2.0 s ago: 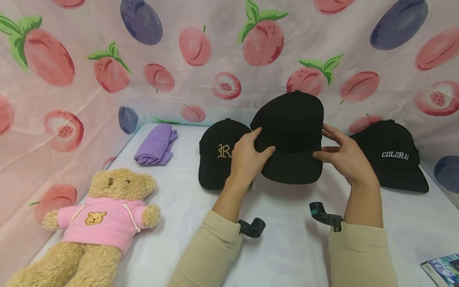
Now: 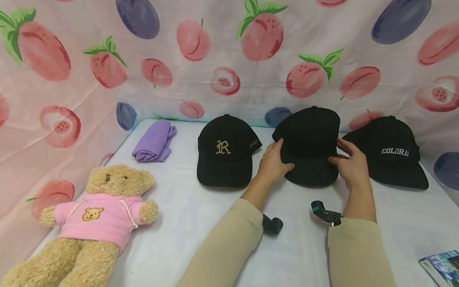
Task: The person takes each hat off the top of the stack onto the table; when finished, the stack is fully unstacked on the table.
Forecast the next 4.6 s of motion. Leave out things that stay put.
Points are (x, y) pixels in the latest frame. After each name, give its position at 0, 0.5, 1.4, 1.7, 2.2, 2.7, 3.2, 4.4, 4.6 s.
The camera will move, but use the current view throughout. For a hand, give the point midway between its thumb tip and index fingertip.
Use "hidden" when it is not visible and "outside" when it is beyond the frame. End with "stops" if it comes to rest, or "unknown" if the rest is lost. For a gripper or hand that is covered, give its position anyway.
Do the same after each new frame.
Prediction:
plain black cap: (309, 146) (310, 146) (311, 145) (312, 145) (316, 145) (319, 143) (322, 142) (327, 140) (328, 139)
left hand: (288, 150) (292, 151) (298, 157) (300, 158) (304, 157) unknown

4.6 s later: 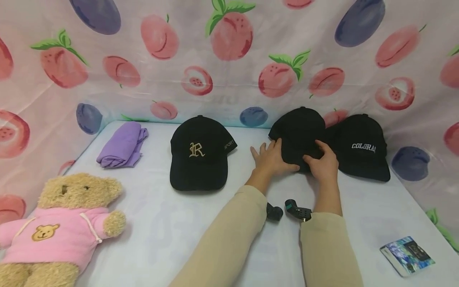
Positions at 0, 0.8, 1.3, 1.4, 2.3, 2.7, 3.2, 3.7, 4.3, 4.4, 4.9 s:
left hand: (290, 152) (292, 152) (287, 150) (286, 150) (278, 154) (273, 146) (257, 142) (235, 137) (209, 131) (204, 131) (185, 132)
right hand: (312, 147) (316, 143) (316, 141) (315, 141) (303, 136) (298, 132) (289, 131) (283, 131) (274, 130) (271, 130) (258, 131)

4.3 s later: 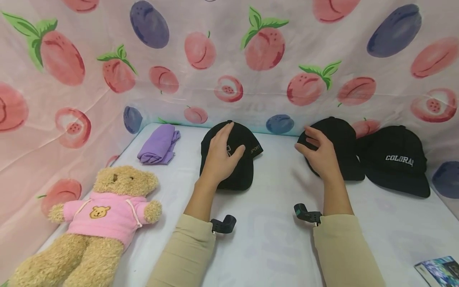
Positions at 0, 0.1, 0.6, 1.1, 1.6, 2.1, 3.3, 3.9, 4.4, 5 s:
black cap with gold R: (228, 155) (228, 155) (228, 155) (228, 155) (228, 155) (228, 155) (224, 154) (224, 148) (227, 142) (246, 134)
left hand: (239, 134) (235, 133) (217, 134) (213, 140) (213, 147) (215, 152) (212, 151) (211, 144) (214, 138) (230, 134)
right hand: (301, 136) (298, 135) (286, 136) (272, 140) (257, 148) (247, 155) (242, 155) (241, 149) (248, 142) (266, 135)

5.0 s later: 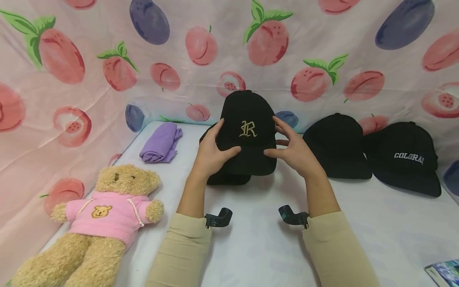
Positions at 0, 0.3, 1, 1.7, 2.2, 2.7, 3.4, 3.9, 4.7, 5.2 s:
black cap with gold R: (248, 132) (256, 130) (272, 131) (280, 138) (280, 142) (278, 143) (278, 142) (279, 140) (285, 139) (287, 139)
left hand: (233, 132) (242, 131) (257, 131) (266, 141) (267, 144) (265, 145) (267, 144) (267, 142) (273, 140) unknown
right hand: (270, 133) (278, 131) (292, 131) (298, 136) (297, 140) (295, 142) (295, 144) (296, 143) (303, 143) (304, 144)

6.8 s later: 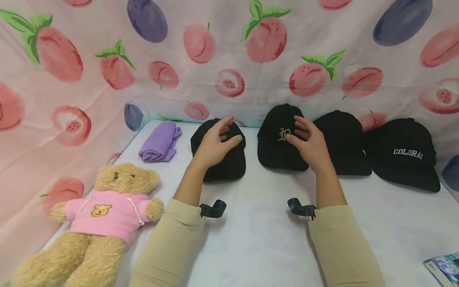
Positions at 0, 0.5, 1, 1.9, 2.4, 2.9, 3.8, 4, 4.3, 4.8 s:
black COLORADO cap: (219, 149) (219, 149) (219, 149) (219, 150) (219, 149) (220, 148) (220, 148) (221, 148) (223, 140) (230, 133)
left hand: (238, 127) (210, 123) (201, 133) (204, 147) (206, 148) (207, 149) (209, 149) (209, 148) (211, 140) (218, 131)
right hand: (292, 126) (282, 123) (264, 127) (235, 144) (236, 148) (238, 147) (238, 148) (237, 147) (239, 141) (246, 134)

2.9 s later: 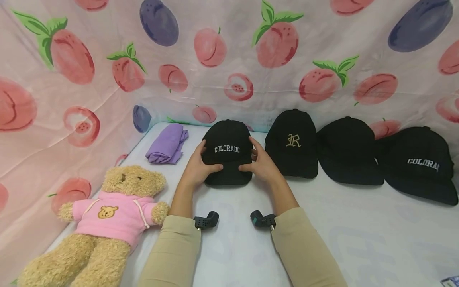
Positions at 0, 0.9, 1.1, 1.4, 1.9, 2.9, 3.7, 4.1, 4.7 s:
black COLORADO cap: (227, 152) (228, 152) (228, 152) (230, 144) (237, 137) (238, 138) (242, 138) stops
left hand: (214, 152) (216, 153) (216, 151) (218, 144) (225, 135) unknown
right hand: (246, 151) (245, 152) (245, 152) (247, 146) (253, 139) (254, 141) (261, 141) (267, 142) (270, 147)

